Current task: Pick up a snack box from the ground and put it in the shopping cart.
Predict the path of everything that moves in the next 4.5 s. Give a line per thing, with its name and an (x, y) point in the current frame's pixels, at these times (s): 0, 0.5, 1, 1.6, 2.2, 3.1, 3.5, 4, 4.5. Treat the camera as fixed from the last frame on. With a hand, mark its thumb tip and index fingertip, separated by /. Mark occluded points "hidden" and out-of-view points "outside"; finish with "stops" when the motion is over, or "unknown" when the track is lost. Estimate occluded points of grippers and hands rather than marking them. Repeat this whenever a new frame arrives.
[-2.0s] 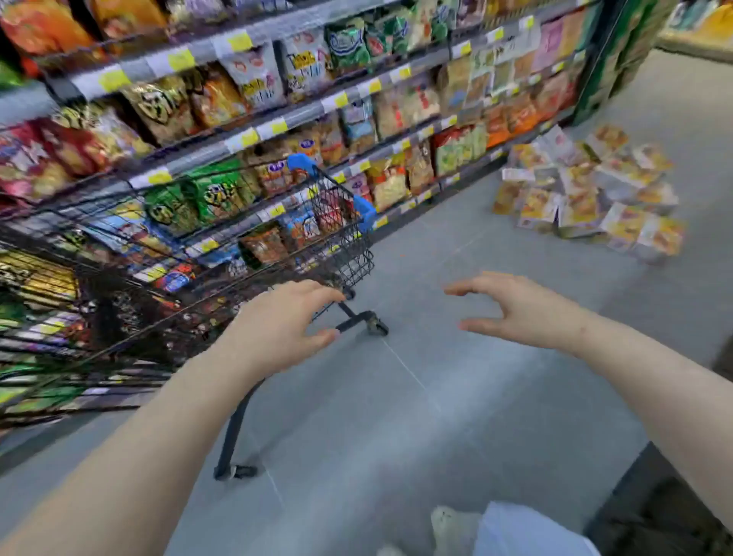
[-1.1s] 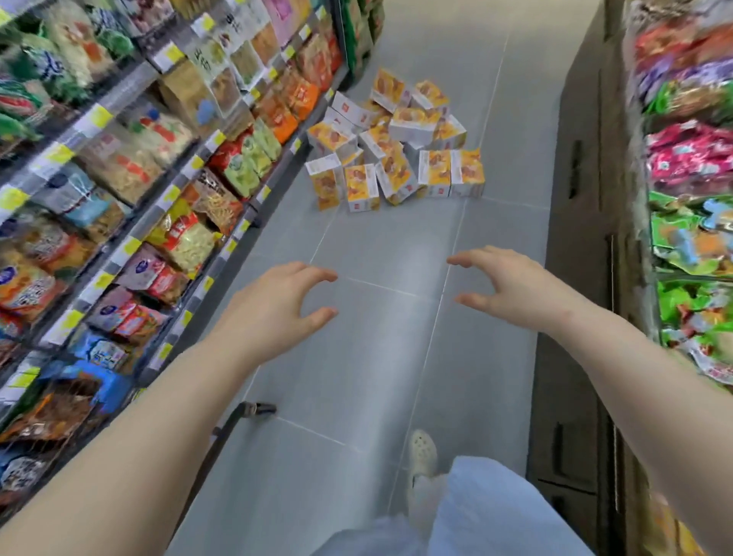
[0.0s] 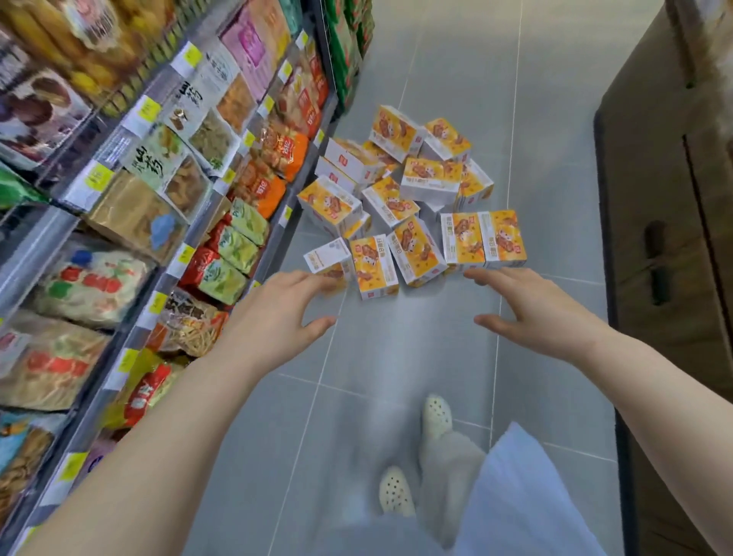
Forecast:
yellow and white snack box: (329, 260) (329, 260) (329, 260) (327, 267) (347, 235) (299, 148) (239, 145) (240, 214) (241, 332)
left hand: (339, 310)/(342, 269) (310, 150)/(308, 130) (320, 230)/(319, 210) (322, 278)/(303, 247) (344, 235)/(333, 206) (257, 163)/(243, 119) (196, 163)/(165, 105) (260, 267)/(174, 220) (300, 367)/(180, 386)
right hand: (469, 314)/(457, 262) (390, 144)/(378, 124) (371, 208)/(362, 194) (328, 268)/(308, 243) (349, 241)/(342, 218) (334, 132)/(309, 59) (274, 116)/(214, 76) (275, 163)/(195, 158) (260, 257)/(179, 306)

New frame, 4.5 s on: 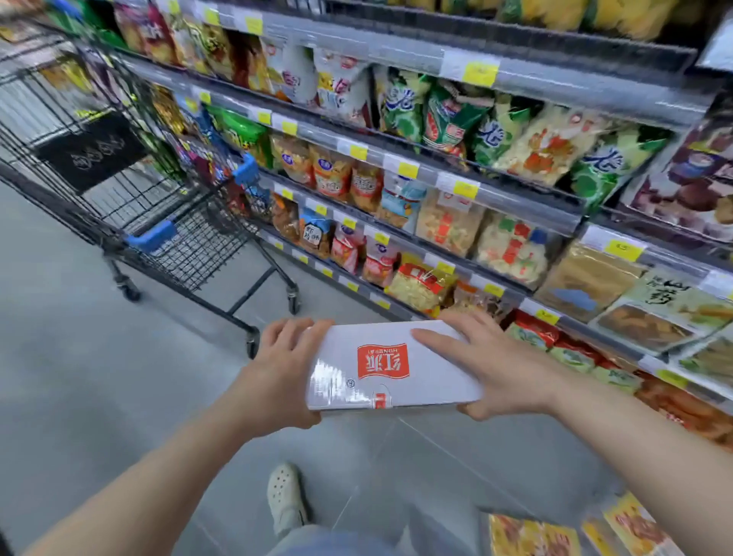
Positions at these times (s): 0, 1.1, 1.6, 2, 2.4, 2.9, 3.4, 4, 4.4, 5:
yellow and white snack box: (389, 366) (125, 162) (138, 133) (131, 145) (136, 162) (149, 171) (151, 169) (139, 146) (139, 146) hidden
left hand: (326, 415)/(333, 319) (80, 183)/(78, 145) (121, 149)/(90, 123) (116, 165)/(93, 134) (126, 179)/(102, 156) (142, 185)/(119, 166) (149, 186)/(124, 169) (112, 129)/(114, 126) (133, 91)/(151, 94) (238, 177)/(273, 179)
right hand: (451, 404)/(404, 322) (175, 158)/(125, 129) (175, 127)/(134, 110) (159, 137)/(131, 125) (163, 149)/(134, 144) (171, 159)/(147, 156) (178, 157)/(154, 149) (136, 123)/(138, 124) (161, 84)/(171, 91) (277, 211)/(303, 206)

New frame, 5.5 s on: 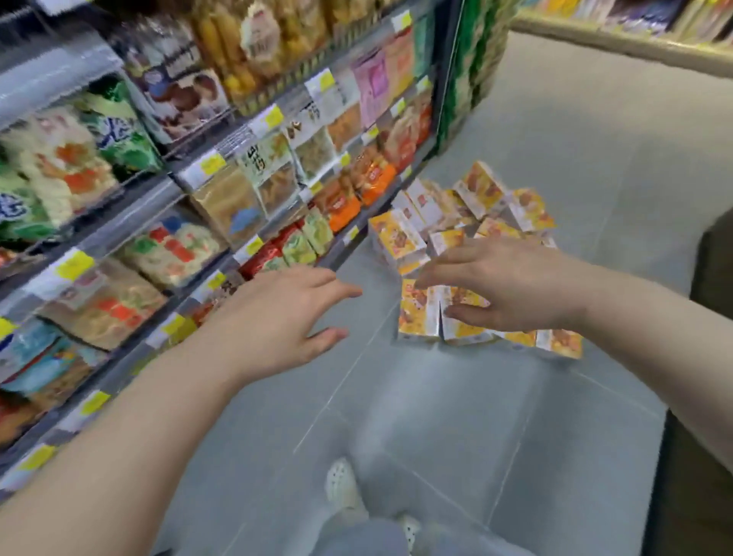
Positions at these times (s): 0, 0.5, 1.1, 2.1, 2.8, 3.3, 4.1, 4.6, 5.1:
yellow and white snack box: (464, 315) (464, 315) (464, 315) (466, 314) (473, 305) (484, 238) (362, 144) (130, 395) outside
left hand: (345, 337)/(346, 304) (402, 192)/(421, 174) (438, 189)/(444, 183) (465, 293)/(485, 279) (454, 291)/(476, 266) (454, 228)/(470, 202) (341, 169)/(315, 104) (141, 517)/outside unknown
right hand: (444, 313)/(416, 288) (482, 204)/(468, 189) (501, 213)/(497, 206) (468, 324)/(493, 319) (474, 312)/(500, 304) (509, 243)/(517, 205) (412, 122)/(369, 63) (175, 328)/(20, 326) outside

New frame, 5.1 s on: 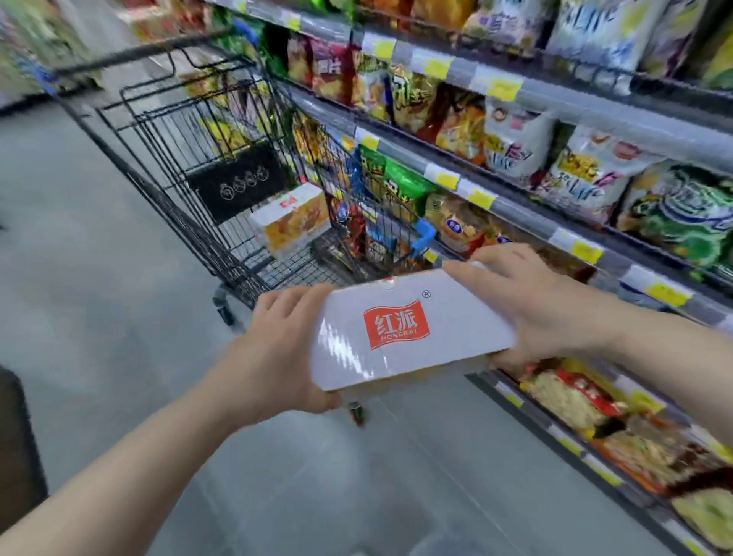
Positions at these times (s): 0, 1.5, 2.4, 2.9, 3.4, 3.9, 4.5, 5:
yellow and white snack box: (407, 330) (319, 243) (311, 236) (313, 228) stops
left hand: (364, 402)/(340, 285) (297, 236)/(280, 210) (298, 218)/(282, 201) (359, 150)/(362, 152) (552, 246)/(569, 243) outside unknown
right hand: (471, 362)/(443, 262) (340, 202)/(310, 185) (321, 202)/(316, 195) (385, 151)/(391, 155) (635, 310)/(642, 285) outside unknown

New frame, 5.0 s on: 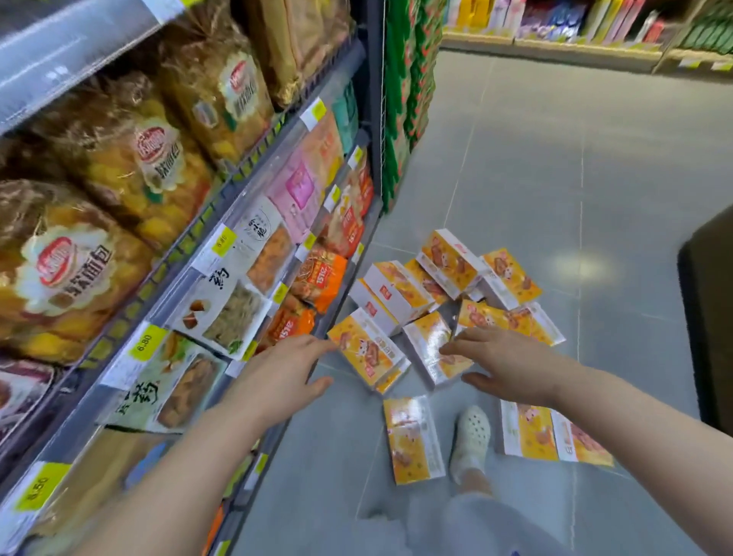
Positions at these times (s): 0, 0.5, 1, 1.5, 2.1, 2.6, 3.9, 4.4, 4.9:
yellow and white snack box: (364, 346) (364, 346) (364, 346) (361, 346) (370, 317) (362, 239) outside hidden hidden
left hand: (339, 364)/(347, 325) (344, 290)/(332, 280) (346, 350)/(339, 350) (366, 351)/(360, 360) (377, 324)/(340, 313) (354, 257)/(336, 195) outside unknown
right hand: (453, 366)/(427, 338) (415, 264)/(392, 258) (381, 324)/(369, 321) (375, 358)/(366, 329) (395, 342)/(368, 304) (412, 255)/(356, 203) outside unknown

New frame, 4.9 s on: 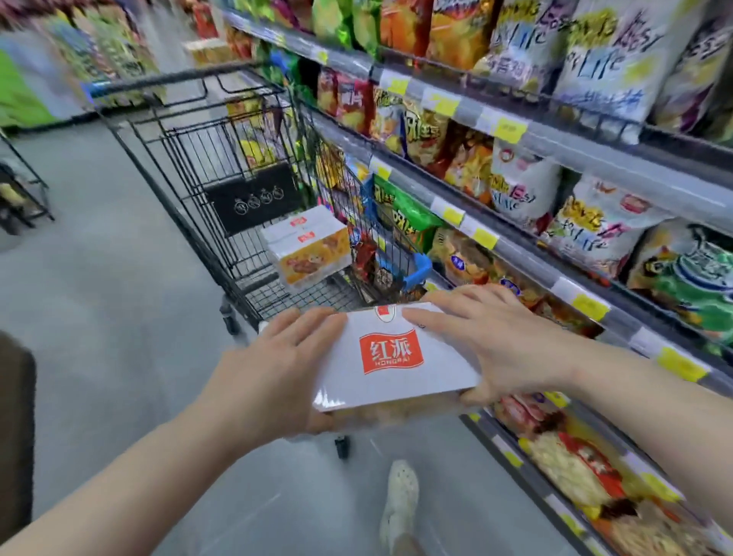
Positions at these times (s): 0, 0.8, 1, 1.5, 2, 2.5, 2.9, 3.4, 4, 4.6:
yellow and white snack box: (389, 361) (345, 246) (336, 251) (326, 266) (332, 280) (322, 285) (322, 285) (322, 285) hidden hidden
left hand: (379, 376)/(339, 330) (329, 242)/(312, 199) (317, 243)/(303, 205) (303, 258)/(298, 229) (310, 270)/(305, 246) (313, 248)/(308, 235) (303, 186)/(301, 180) (361, 184)/(371, 181) outside unknown
right hand: (448, 414)/(390, 304) (374, 232)/(337, 195) (361, 234)/(327, 203) (347, 232)/(314, 223) (354, 245)/(321, 236) (334, 232)/(330, 229) (343, 177)/(338, 172) (405, 215)/(416, 200) outside unknown

